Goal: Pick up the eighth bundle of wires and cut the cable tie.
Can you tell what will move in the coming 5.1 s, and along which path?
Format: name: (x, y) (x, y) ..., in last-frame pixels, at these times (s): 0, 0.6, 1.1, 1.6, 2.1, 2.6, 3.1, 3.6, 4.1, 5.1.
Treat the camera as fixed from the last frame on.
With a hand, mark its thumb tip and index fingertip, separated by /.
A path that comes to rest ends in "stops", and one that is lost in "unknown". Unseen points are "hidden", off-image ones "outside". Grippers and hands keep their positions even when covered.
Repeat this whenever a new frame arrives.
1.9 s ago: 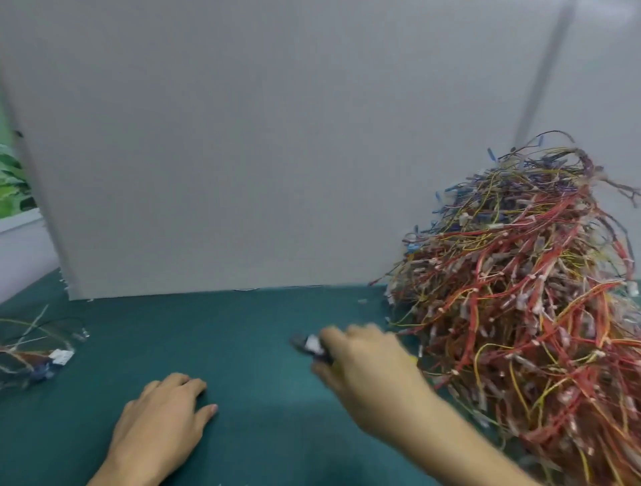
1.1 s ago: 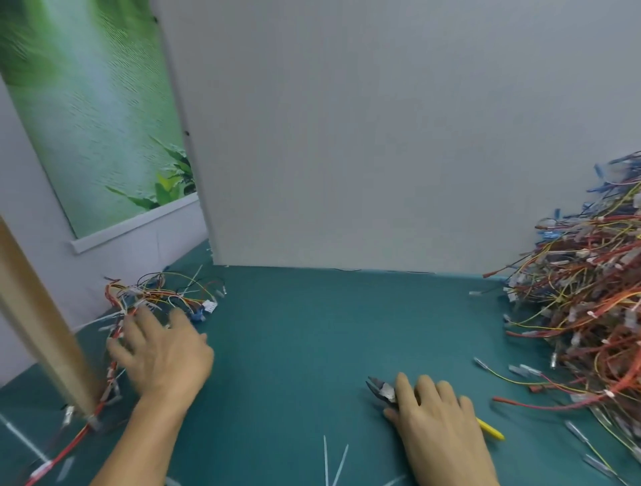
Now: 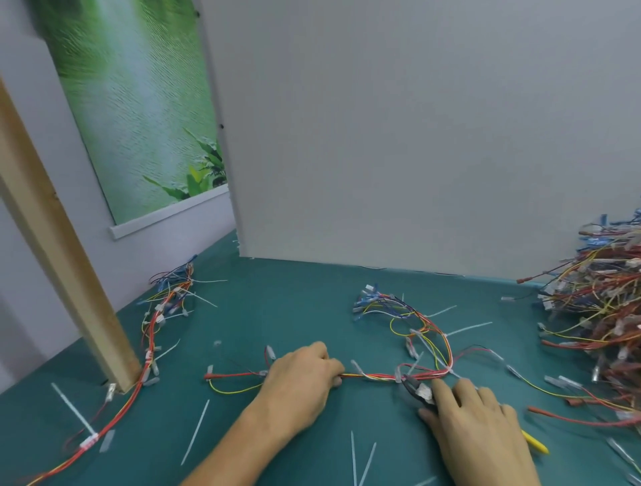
yellow-handled wire cutters: (456, 409) (448, 333) (468, 353) (510, 340) (500, 371) (479, 351) (505, 333) (493, 356) (512, 393) (504, 384)
red and yellow wire bundle with connectors: (391, 373) (363, 386) (367, 375) (385, 392) (383, 400) (384, 403) (392, 382) (386, 376) (397, 418) (391, 407)
left hand: (335, 365)/(338, 366) (349, 371)/(351, 360) (325, 361)/(344, 358) (281, 323)/(290, 314) (327, 359)/(322, 358) (371, 365)/(372, 351) (404, 366)/(382, 330) (407, 316)/(411, 323) (372, 294)/(385, 306) (404, 340)/(411, 340)
right hand: (420, 422)/(447, 432) (427, 327)/(447, 342) (446, 352)/(455, 363) (488, 343)/(504, 354) (458, 350)/(480, 358) (466, 361)/(448, 357) (468, 336)/(479, 332) (456, 356)/(481, 356) (504, 400)/(495, 400) (497, 380)/(483, 385)

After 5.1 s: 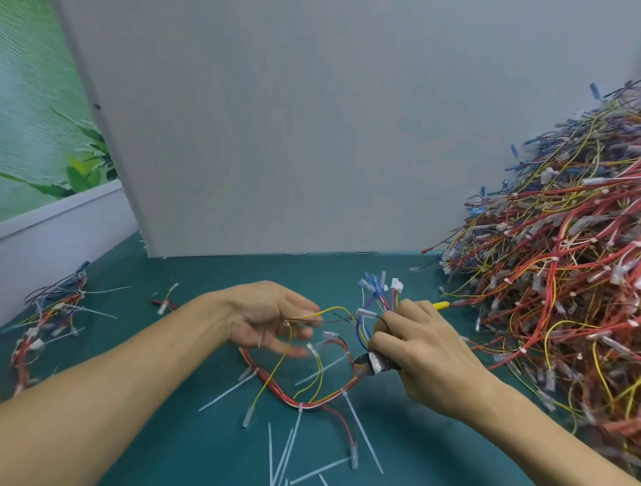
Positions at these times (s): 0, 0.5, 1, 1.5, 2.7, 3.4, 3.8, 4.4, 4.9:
yellow-handled wire cutters: (403, 349) (394, 355) (408, 350) (385, 382) (383, 348) (380, 341) (378, 355) (427, 354) (404, 346)
red and yellow wire bundle with connectors: (306, 391) (302, 401) (306, 395) (295, 417) (287, 372) (287, 360) (282, 376) (312, 387) (308, 348)
pile of white cable tie offcuts: (286, 471) (286, 471) (286, 471) (286, 471) outside outside outside outside outside
left hand: (316, 323)/(323, 321) (296, 286)/(303, 303) (287, 283)/(291, 280) (305, 310)/(305, 287) (289, 449)/(293, 421) outside/(214, 427) outside/(218, 464) (281, 368)/(300, 358) (290, 340)/(295, 348)
right hand: (397, 346)/(385, 353) (391, 333)/(383, 350) (388, 361)/(397, 360) (369, 396)/(360, 390) (345, 354)/(362, 349) (342, 340)/(358, 339) (341, 360)/(355, 359) (403, 364)/(400, 359) (370, 345)/(380, 348)

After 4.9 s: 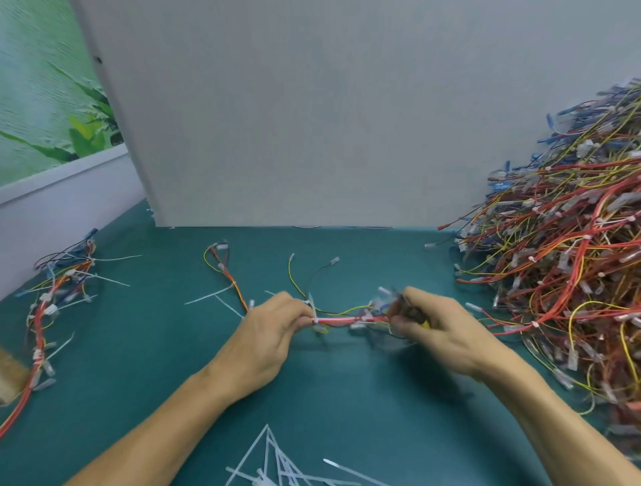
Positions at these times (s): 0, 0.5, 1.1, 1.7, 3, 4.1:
yellow-handled wire cutters: (425, 322) (415, 294) (399, 337) (390, 374) (414, 330) (398, 309)
red and yellow wire bundle with connectors: (325, 321) (330, 303) (316, 323) (289, 336) (293, 346) (308, 343)
left hand: (308, 312)/(313, 321) (316, 296)/(311, 308) (303, 313)/(298, 320) (338, 366)/(360, 355) (357, 381)/(373, 351) (247, 309)/(256, 303)
right hand: (389, 320)/(400, 323) (381, 297)/(391, 303) (362, 335)/(371, 347) (388, 388)/(373, 392) (372, 338)/(402, 330) (375, 321)/(371, 298)

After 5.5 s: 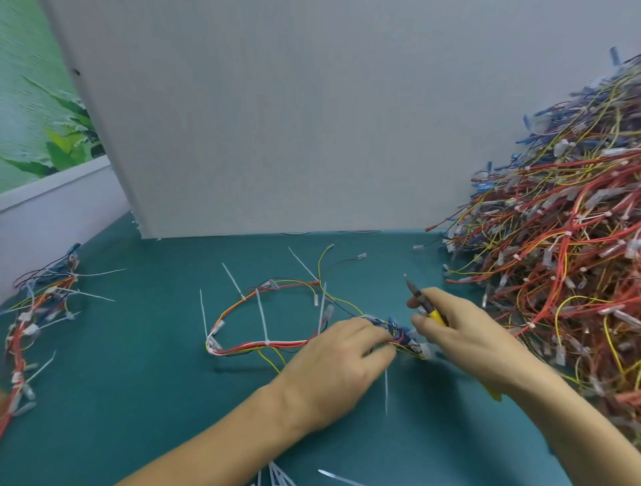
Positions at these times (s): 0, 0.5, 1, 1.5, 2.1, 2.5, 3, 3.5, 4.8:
yellow-handled wire cutters: (438, 319) (406, 349) (411, 345) (411, 348) (409, 335) (410, 338) (415, 363) (416, 365) (408, 366)
left hand: (367, 350)/(386, 349) (360, 359)/(371, 347) (369, 352)/(368, 350) (355, 336)/(353, 339) (359, 349)/(349, 328) (355, 340)/(357, 345) (359, 338)/(361, 341) (359, 339)/(361, 343) (361, 342)/(361, 347)
right hand: (410, 313)/(405, 308) (404, 369)/(385, 310) (403, 350)/(398, 334) (409, 360)/(395, 307) (397, 338)/(398, 324) (396, 343)/(401, 331) (410, 365)/(399, 341) (406, 363)/(398, 340) (404, 361)/(403, 348)

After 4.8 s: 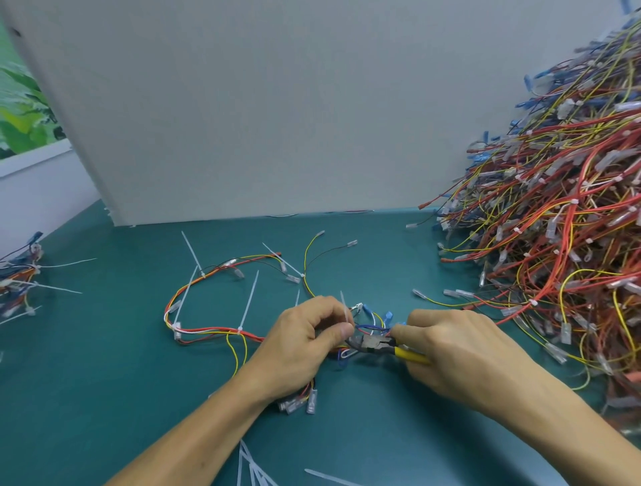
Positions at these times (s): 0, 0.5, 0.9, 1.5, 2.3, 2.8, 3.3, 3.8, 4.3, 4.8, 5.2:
yellow-handled wire cutters: (403, 351) (420, 329) (318, 343) (377, 312) (363, 339) (384, 334) (407, 360) (395, 385) (395, 390) (389, 388) (389, 388)
red and yellow wire bundle with connectors: (272, 333) (292, 341) (271, 338) (286, 307) (282, 319) (280, 338) (289, 338) stops
left hand: (351, 327)/(351, 333) (295, 276)/(292, 260) (215, 225)/(219, 231) (315, 332)/(344, 326) (328, 369)/(333, 377) (347, 360)/(345, 365) (343, 344)/(339, 352) (342, 344)/(335, 352) stops
right hand: (398, 346)/(397, 332) (398, 339)/(404, 318) (290, 364)/(321, 350) (352, 341)/(360, 324) (350, 363)/(356, 351) (367, 355)/(365, 345) (414, 375)/(427, 357) (409, 396)/(426, 381) (403, 394)/(411, 378) (444, 455)/(414, 400) (441, 457)/(410, 411)

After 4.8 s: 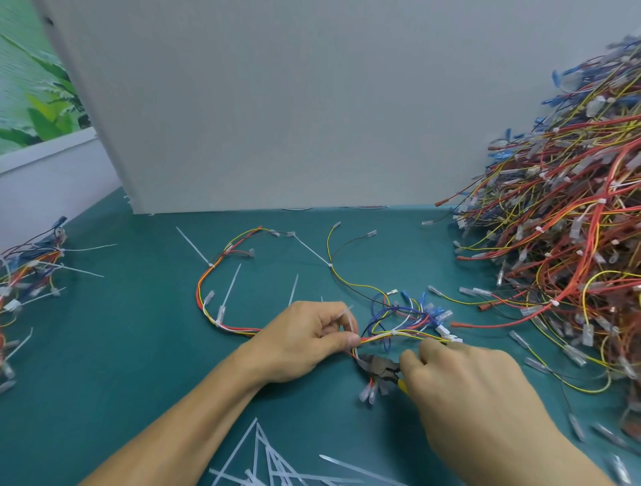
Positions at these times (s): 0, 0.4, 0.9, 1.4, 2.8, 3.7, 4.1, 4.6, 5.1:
yellow-handled wire cutters: (405, 381) (405, 381) (406, 385) (406, 384) (370, 308) (351, 307) (348, 309) (334, 312) (355, 309)
red and yellow wire bundle with connectors: (306, 329) (307, 328) (307, 329) (307, 327) (309, 335) (304, 336) stops
left hand: (358, 336)/(351, 343) (357, 336)/(350, 343) (358, 337)/(350, 343) (358, 336)/(351, 344) (305, 287)/(310, 300) (300, 296)/(318, 305) (264, 337)/(276, 357) (295, 327)/(294, 347) (283, 338)/(287, 363)
right hand: (458, 450)/(431, 393) (456, 452)/(427, 403) (416, 383)/(410, 376) (417, 386)/(411, 376) (356, 314)/(366, 313) (325, 326)/(334, 312) (319, 326)/(332, 314) (298, 341)/(329, 324) (329, 325)/(336, 316)

